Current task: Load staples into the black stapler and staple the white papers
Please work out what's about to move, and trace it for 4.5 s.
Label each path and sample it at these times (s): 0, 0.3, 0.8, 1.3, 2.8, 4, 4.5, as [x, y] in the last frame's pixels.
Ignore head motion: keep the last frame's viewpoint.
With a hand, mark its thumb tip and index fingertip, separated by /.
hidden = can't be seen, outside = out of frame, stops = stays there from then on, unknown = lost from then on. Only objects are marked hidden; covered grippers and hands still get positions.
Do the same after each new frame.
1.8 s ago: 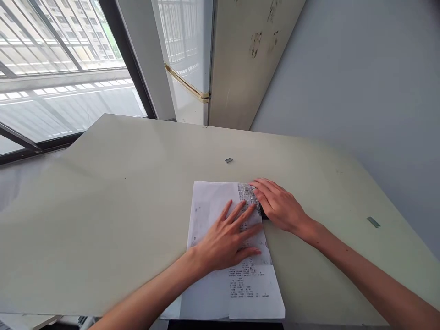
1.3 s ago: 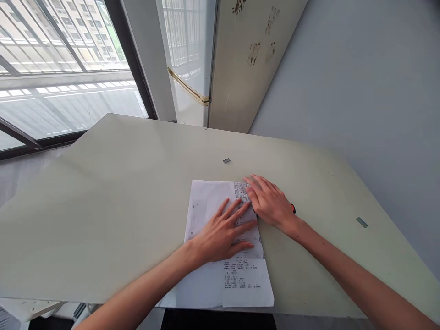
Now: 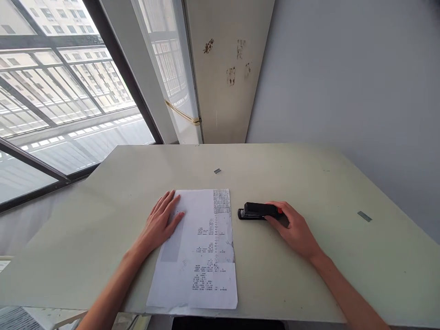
black stapler with red button: [261, 212] [261, 211] [262, 212] [263, 211] [263, 210] [259, 211] [250, 212]
left hand: [182, 214]/[180, 195] [182, 214]/[180, 195] [182, 213]/[180, 195] [181, 213]/[180, 196] [248, 215]/[245, 207] [218, 186]/[225, 187] [209, 182]/[223, 189]
right hand: [269, 216]/[265, 206] [268, 216]/[265, 207] [269, 215]/[267, 204] [280, 209]/[270, 203] [282, 203]/[273, 203] [275, 206]/[269, 204] [253, 213]/[253, 218]

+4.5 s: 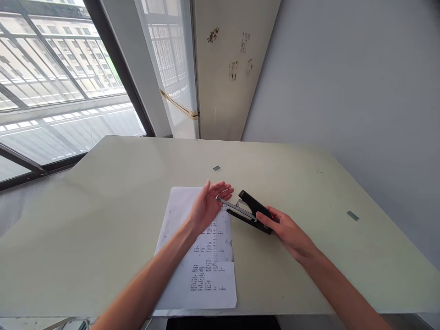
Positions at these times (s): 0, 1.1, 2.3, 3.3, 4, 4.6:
black stapler with red button: [253, 211] [248, 199] [254, 202] [232, 175] stops
white printed papers: [197, 246] [197, 246] [197, 246] [224, 252] [299, 220] [314, 221]
short strip of staples: hidden hidden hidden hidden [235, 214] [285, 224]
left hand: [211, 179]/[225, 186] [217, 190]/[216, 178] [206, 179]/[211, 184] [224, 216]/[222, 224] [231, 193]/[235, 193] [258, 205]/[270, 213]
right hand: [256, 212]/[254, 217] [248, 199]/[250, 207] [255, 206]/[257, 203] [236, 226]/[235, 204] [308, 218]/[300, 198] [272, 224]/[271, 213]

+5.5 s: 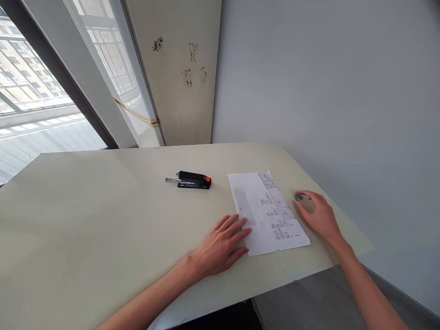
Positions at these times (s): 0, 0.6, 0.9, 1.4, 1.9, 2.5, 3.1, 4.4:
black stapler with red button: [194, 181] [194, 181] [194, 183] [196, 204] [196, 207] [195, 210] [184, 194] [167, 183]
left hand: [247, 251]/[254, 232] [158, 196]/[165, 201] [158, 197]/[158, 193] [164, 211]/[168, 209] [174, 215]/[177, 212] [181, 217]/[181, 220] [163, 210]/[166, 207] [171, 210]/[174, 211]
right hand: [298, 202]/[297, 194] [248, 200]/[247, 199] [203, 189]/[203, 179] [203, 208]/[203, 202] [204, 209]/[201, 202] [203, 211]/[201, 205] [191, 196]/[192, 189] [272, 241]/[270, 223]

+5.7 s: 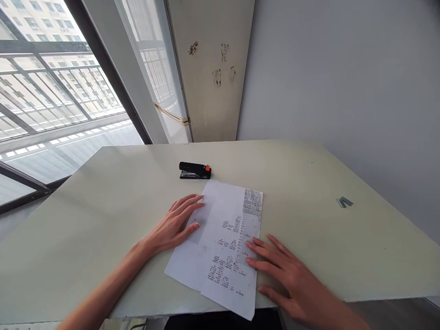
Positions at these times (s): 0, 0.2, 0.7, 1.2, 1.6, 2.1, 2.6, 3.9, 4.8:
black stapler with red button: [195, 171] [195, 171] [195, 171] [194, 172] [237, 185] [245, 202] [245, 201] [256, 202] [256, 203]
white printed papers: [222, 242] [222, 249] [189, 246] [173, 245] [177, 234] [184, 224] stops
short strip of staples: [205, 168] [205, 168] [205, 168] [205, 168] [205, 168] [205, 168] [212, 167] hidden [214, 194]
left hand: [199, 225]/[208, 206] [211, 239]/[221, 210] [183, 233]/[192, 207] [173, 223]/[182, 208] [177, 217]/[182, 203] [203, 172]/[202, 167] [213, 168]/[212, 168] [221, 209]/[219, 202] [211, 194]/[215, 193]
right hand: [262, 289]/[245, 264] [267, 293]/[251, 274] [233, 209]/[227, 209] [196, 174]/[200, 171] [240, 188]/[243, 184] [249, 207]/[251, 202] [260, 190]/[250, 196] [259, 208]/[264, 204] [259, 209]/[263, 204]

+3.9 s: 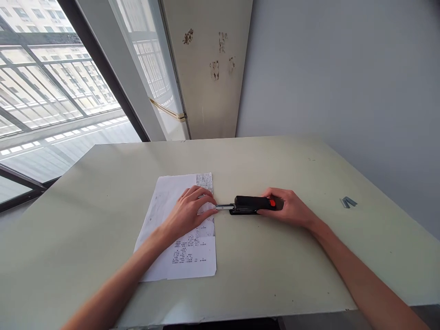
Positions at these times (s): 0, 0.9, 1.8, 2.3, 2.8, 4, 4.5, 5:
black stapler with red button: [255, 204] [256, 205] [256, 205] [256, 205] [249, 219] [249, 208] [251, 207] [234, 210]
white printed papers: [179, 226] [179, 226] [179, 226] [179, 226] [179, 226] [181, 235] [192, 248] [193, 249]
short strip of staples: hidden [210, 196] [220, 206] hidden hidden hidden hidden hidden
left hand: [218, 212]/[216, 204] [207, 197]/[212, 195] [218, 205]/[222, 204] [221, 208]/[221, 200] [229, 230]/[225, 227] [196, 178]/[189, 185] [205, 182]/[203, 183] [225, 254]/[235, 225]
right hand: [258, 211]/[263, 206] [259, 211]/[262, 205] [258, 211]/[263, 205] [259, 211]/[263, 205] [255, 221]/[254, 214] [254, 214]/[255, 205] [253, 214]/[254, 205] [228, 189]/[224, 193]

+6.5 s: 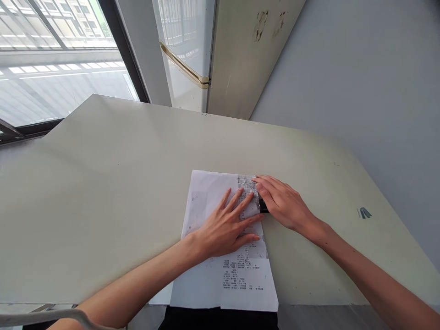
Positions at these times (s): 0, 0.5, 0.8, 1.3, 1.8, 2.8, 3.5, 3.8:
black stapler with red button: [265, 206] [265, 206] [264, 206] [267, 205] [267, 205] [265, 206] [279, 205] [270, 202]
right hand: [260, 187]/[251, 183] [261, 187]/[251, 180] [261, 186]/[251, 181] [265, 184]/[254, 181] [266, 184]/[254, 182] [262, 185]/[252, 182] [254, 189]/[248, 175] [272, 186]/[262, 172]

